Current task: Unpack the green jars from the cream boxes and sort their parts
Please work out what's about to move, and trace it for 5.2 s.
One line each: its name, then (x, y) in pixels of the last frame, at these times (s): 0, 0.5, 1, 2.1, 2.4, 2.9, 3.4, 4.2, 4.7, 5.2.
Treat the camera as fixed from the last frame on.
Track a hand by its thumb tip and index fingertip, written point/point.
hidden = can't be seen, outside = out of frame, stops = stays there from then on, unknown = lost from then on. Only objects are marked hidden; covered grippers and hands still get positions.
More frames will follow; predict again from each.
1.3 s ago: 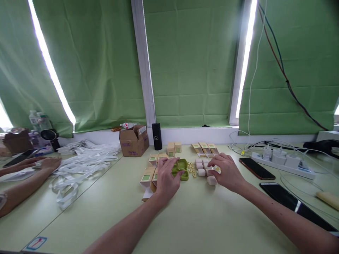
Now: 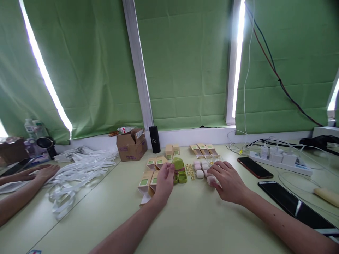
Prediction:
green square lid: (179, 164) (175, 163) (185, 179) (184, 186) stops
cream box with green label: (176, 150) (176, 150) (176, 150) (176, 150) (176, 150) (176, 150) (176, 150) (182, 149) (186, 153) (194, 172)
left hand: (175, 164)/(175, 169) (172, 162)/(173, 168) (184, 183)/(184, 192) (181, 190)/(180, 197) (181, 187)/(180, 191) (171, 157)/(173, 157) (177, 152)/(175, 144) (182, 152)/(182, 147) (183, 147)/(179, 145) (191, 164)/(185, 163)
right hand: (214, 182)/(208, 176) (207, 185)/(208, 190) (206, 191)/(209, 197) (205, 194)/(211, 201) (206, 194)/(211, 200) (206, 196)/(207, 201) (205, 199)/(205, 202) (204, 199)/(205, 203) (207, 175)/(202, 167) (199, 184)/(196, 161)

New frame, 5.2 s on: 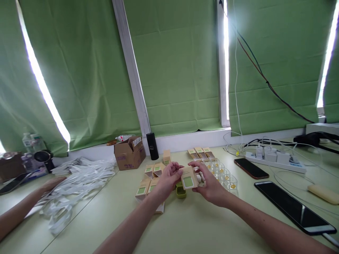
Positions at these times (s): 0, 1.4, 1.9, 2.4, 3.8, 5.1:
left hand: (184, 170)/(180, 169) (195, 187)/(190, 175) (188, 179)/(184, 169) (185, 185)/(190, 174) (185, 186)/(189, 173) (184, 184)/(187, 168)
right hand: (195, 189)/(190, 167) (198, 187)/(194, 175) (201, 184)/(200, 169) (199, 186)/(195, 169) (203, 181)/(199, 165) (201, 177)/(195, 174)

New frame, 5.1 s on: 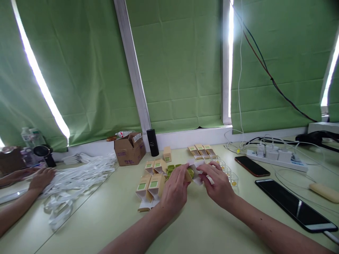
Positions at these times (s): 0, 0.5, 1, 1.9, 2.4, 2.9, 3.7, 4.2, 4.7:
cream box with green label: (189, 176) (190, 173) (189, 172) (186, 170) (177, 163) (176, 163) (176, 161) (178, 164) (189, 173)
green jar lid with gold ring and white insert: hidden hidden (197, 169) (199, 183) (208, 196) (206, 194) (199, 194) stops
clear jar base: hidden hidden hidden (198, 188) (200, 191) (199, 204) stops
left hand: (185, 181)/(188, 164) (184, 181)/(195, 168) (182, 177)/(190, 163) (180, 179)/(191, 164) (172, 171)/(178, 156) (176, 170)/(174, 153) (173, 166)/(172, 156) (173, 166)/(178, 159) (180, 170)/(182, 161)
right hand: (203, 174)/(197, 171) (197, 172)/(200, 178) (201, 167)/(204, 170) (196, 174)/(201, 177) (205, 188)/(205, 191) (203, 186)/(203, 189) (200, 188)/(197, 192) (197, 185)/(194, 184) (194, 178)/(188, 170)

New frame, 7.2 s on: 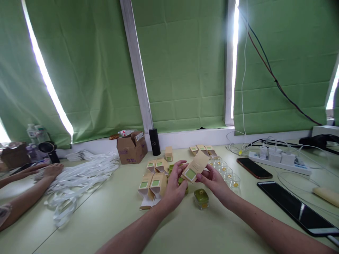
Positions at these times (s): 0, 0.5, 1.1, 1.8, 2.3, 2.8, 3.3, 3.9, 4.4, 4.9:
cream box with green label: (195, 167) (197, 165) (197, 164) (197, 166) (198, 166) (201, 168) (194, 172) (190, 172) (180, 148) (180, 146)
left hand: (190, 182)/(186, 163) (188, 177)/(185, 163) (189, 177)/(187, 166) (190, 176)/(182, 161) (187, 170)/(181, 161) (181, 166)/(181, 164) (190, 171)/(188, 168) (178, 173)/(184, 174) (175, 155)/(174, 151) (181, 144)/(175, 142)
right hand: (198, 173)/(196, 166) (201, 170)/(197, 166) (200, 169)/(198, 165) (200, 170)/(197, 167) (202, 167)/(200, 166) (204, 166)/(203, 164) (198, 174)/(196, 168) (199, 174)/(200, 167) (200, 172)/(201, 168) (200, 171)/(201, 168)

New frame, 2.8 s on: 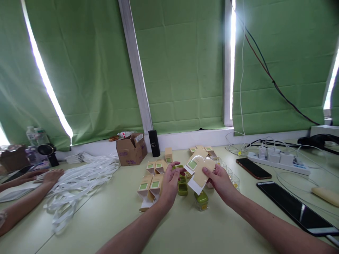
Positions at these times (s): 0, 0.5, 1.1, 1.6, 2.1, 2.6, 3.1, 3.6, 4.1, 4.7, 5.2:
cream box with green label: (200, 169) (193, 173) (189, 173) (179, 150) (179, 148) (188, 153) stops
green jar lid with gold ring and white insert: (201, 198) (201, 198) (201, 198) (201, 198) (201, 198) (201, 198) (201, 198) (201, 198) (201, 196) (185, 169) (186, 171)
clear jar base: (202, 205) (202, 205) (202, 205) (202, 205) (202, 205) (202, 205) (202, 205) (202, 205) (202, 205) (192, 169) (192, 174)
left hand: (180, 167)/(180, 165) (189, 172)/(188, 169) (178, 174)/(183, 175) (175, 156)/(174, 152) (180, 145)/(174, 144) (188, 151)/(184, 149) (191, 152)/(188, 150) (187, 145)/(185, 143) (204, 204)/(204, 187) (188, 165)/(189, 173) (190, 177)/(188, 166)
right hand: (203, 167)/(202, 165) (197, 175)/(196, 169) (199, 175)/(200, 168) (200, 172)/(201, 169) (199, 172)/(200, 169) (200, 172)/(200, 168) (199, 172)/(199, 168) (203, 168)/(204, 165) (206, 165)/(206, 165) (205, 166)/(203, 167) (195, 181)/(195, 169)

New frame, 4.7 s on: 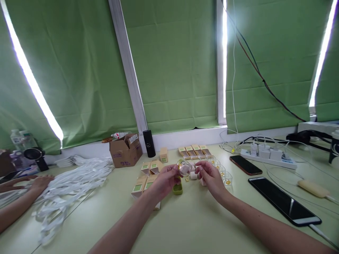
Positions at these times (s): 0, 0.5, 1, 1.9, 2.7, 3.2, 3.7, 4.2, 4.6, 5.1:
green jar lid with gold ring and white insert: (179, 169) (180, 170) (187, 181) (186, 180) (173, 169) (175, 170) (176, 171) (176, 171) (177, 173) (184, 170)
clear jar base: (185, 169) (187, 174) (190, 174) (192, 178) (193, 168) (219, 179) (219, 181) (218, 183) hidden hidden
left hand: (180, 165)/(182, 172) (183, 176)/(181, 166) (180, 185)/(188, 178) (181, 181)/(185, 182) (169, 165)/(167, 170) (172, 166)/(170, 171) unknown
right hand: (198, 165)/(196, 166) (188, 180)/(188, 169) (195, 183)/(190, 174) (189, 187)/(186, 174) (198, 172)/(195, 171) (217, 179)/(216, 183) (218, 182)/(218, 186) (217, 179)/(214, 176) (190, 177)/(179, 169) (186, 174)/(184, 166)

